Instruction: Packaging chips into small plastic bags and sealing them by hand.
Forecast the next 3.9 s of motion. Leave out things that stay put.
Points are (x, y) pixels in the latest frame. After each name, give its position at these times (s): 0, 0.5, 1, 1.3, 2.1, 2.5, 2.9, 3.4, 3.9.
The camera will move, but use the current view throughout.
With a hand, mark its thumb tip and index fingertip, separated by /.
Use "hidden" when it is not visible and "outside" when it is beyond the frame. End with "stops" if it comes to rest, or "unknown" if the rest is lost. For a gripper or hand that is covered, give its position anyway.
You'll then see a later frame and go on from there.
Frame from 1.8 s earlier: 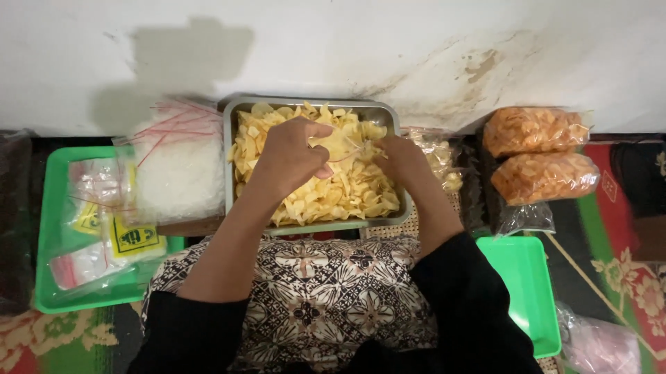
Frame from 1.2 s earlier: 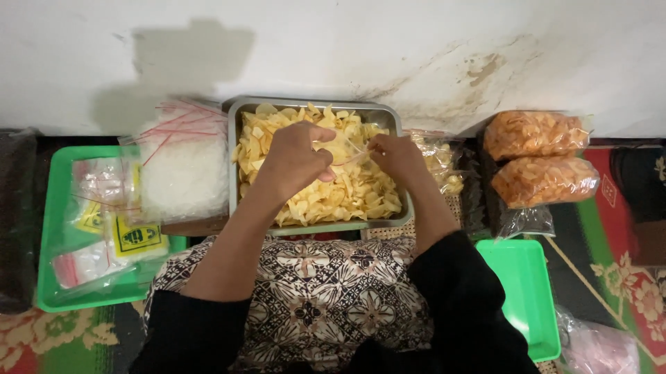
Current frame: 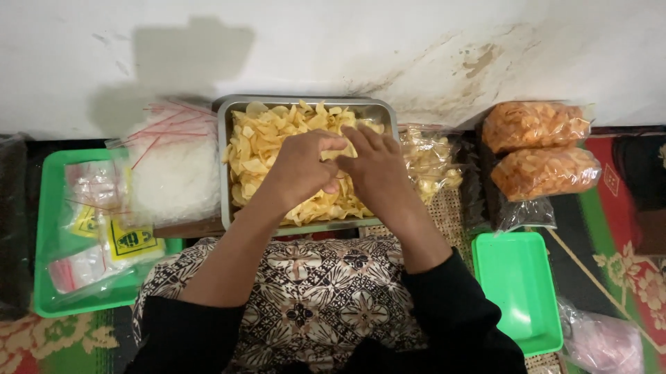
small clear zip bag of chips: (333, 156) (334, 153) (336, 143) (338, 146) (339, 154) (335, 145) (333, 144) (334, 146) (335, 153)
left hand: (331, 167)/(346, 146) (321, 164)/(333, 145) (317, 149)/(329, 130) (318, 151)/(328, 132) (326, 161)/(330, 138) (316, 156)/(325, 131) (315, 155)/(324, 131) (315, 157)/(326, 133) (323, 161)/(328, 138)
right hand: (357, 167)/(340, 164) (383, 136)/(379, 129) (361, 165)/(360, 154) (365, 154)/(365, 142) (362, 138)/(355, 123) (362, 174)/(358, 160) (347, 177)/(351, 158) (352, 168)/(350, 158) (369, 134)/(372, 116)

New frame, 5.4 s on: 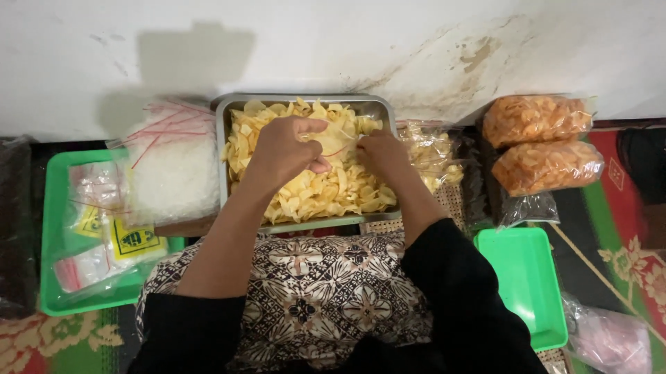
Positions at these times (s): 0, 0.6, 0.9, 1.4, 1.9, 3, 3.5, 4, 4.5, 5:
right hand: (359, 156)/(360, 150) (354, 161)/(355, 158) (354, 174)/(351, 167) (352, 174)/(350, 166) (353, 169)/(349, 162) (343, 134)/(337, 120) (373, 119)/(362, 113) (360, 169)/(353, 163) (350, 190)/(349, 179) (365, 164)/(363, 161)

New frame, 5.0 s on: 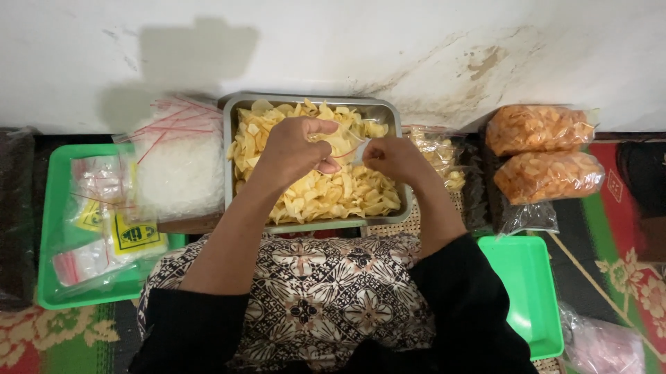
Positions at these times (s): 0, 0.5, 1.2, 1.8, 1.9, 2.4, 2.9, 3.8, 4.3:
right hand: (370, 166)/(367, 162) (356, 138)/(351, 132) (380, 158)/(373, 158) (361, 173)/(359, 164) (359, 178)/(353, 171) (362, 186)/(356, 180) (371, 168)/(367, 164) (357, 143)/(346, 140) (363, 159)/(352, 146)

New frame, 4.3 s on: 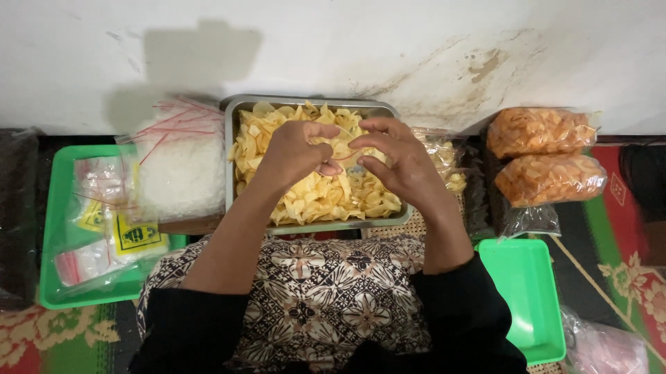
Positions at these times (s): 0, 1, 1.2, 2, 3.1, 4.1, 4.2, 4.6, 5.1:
small clear zip bag of chips: (342, 150) (345, 162) (346, 162) (356, 159) (348, 156) (350, 154) (350, 153) stops
left hand: (325, 152)/(332, 133) (337, 157)/(338, 154) (335, 152)/(335, 153) (356, 178)/(332, 168) (347, 136)/(350, 128) (345, 131)/(348, 125) stops
right hand: (363, 159)/(352, 146) (368, 163)/(362, 158) (372, 157)/(365, 153) (380, 140)/(380, 129) (377, 140)/(380, 124) (380, 128)/(390, 109) (381, 129)/(392, 106) (373, 128)/(381, 109) (370, 128)/(379, 113)

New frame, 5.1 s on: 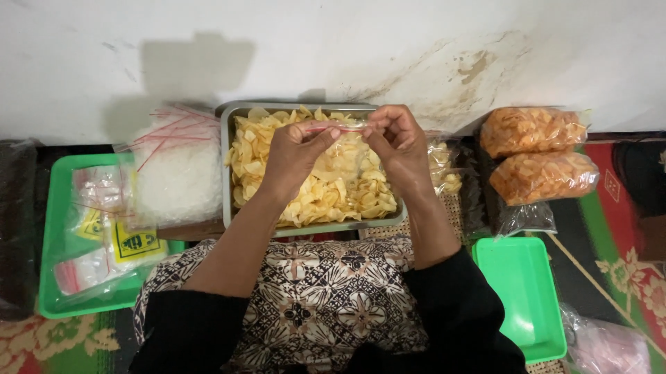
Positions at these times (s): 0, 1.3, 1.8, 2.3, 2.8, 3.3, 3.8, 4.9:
small clear zip bag of chips: (339, 156) (340, 164) (338, 160) (339, 160) (338, 164) (336, 167) (335, 174) (333, 172)
left hand: (338, 133)/(338, 128) (344, 142)/(344, 133) (332, 137)/(333, 132) (337, 137)/(336, 134) (340, 140)/(340, 136) (340, 140)/(339, 138) (335, 145)/(341, 139) (336, 146)/(336, 145)
right hand: (364, 129)/(372, 114) (352, 138)/(365, 113) (367, 139)/(375, 114) (365, 137)/(374, 119) (356, 141)/(367, 120) (347, 146)/(359, 122) (350, 145)/(359, 119) (358, 148)/(366, 126)

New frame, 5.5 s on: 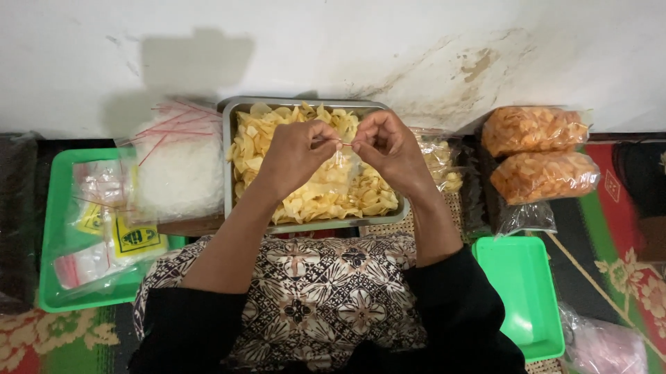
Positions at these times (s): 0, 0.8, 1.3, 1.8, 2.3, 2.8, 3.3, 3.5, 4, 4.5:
small clear zip bag of chips: (331, 170) (335, 170) (341, 161) (340, 162) (341, 165) (342, 164) (343, 157) (343, 158) (350, 157) (348, 160)
left hand: (336, 145)/(337, 142) (336, 148)/(338, 144) (332, 144)/(337, 137) (336, 141)/(339, 137) (336, 144)/(340, 140) (341, 144)/(341, 138) (334, 131)/(339, 130) (332, 133)/(336, 133) (349, 182)/(348, 151) (359, 170)/(354, 137)
right hand: (353, 148)/(360, 129) (348, 147)/(359, 131) (355, 143)/(365, 116) (354, 143)/(364, 125) (352, 144)/(363, 125) (349, 144)/(362, 126) (352, 141)/(366, 126) (352, 143)/(365, 127) (356, 138)/(369, 122) (366, 137)/(370, 126)

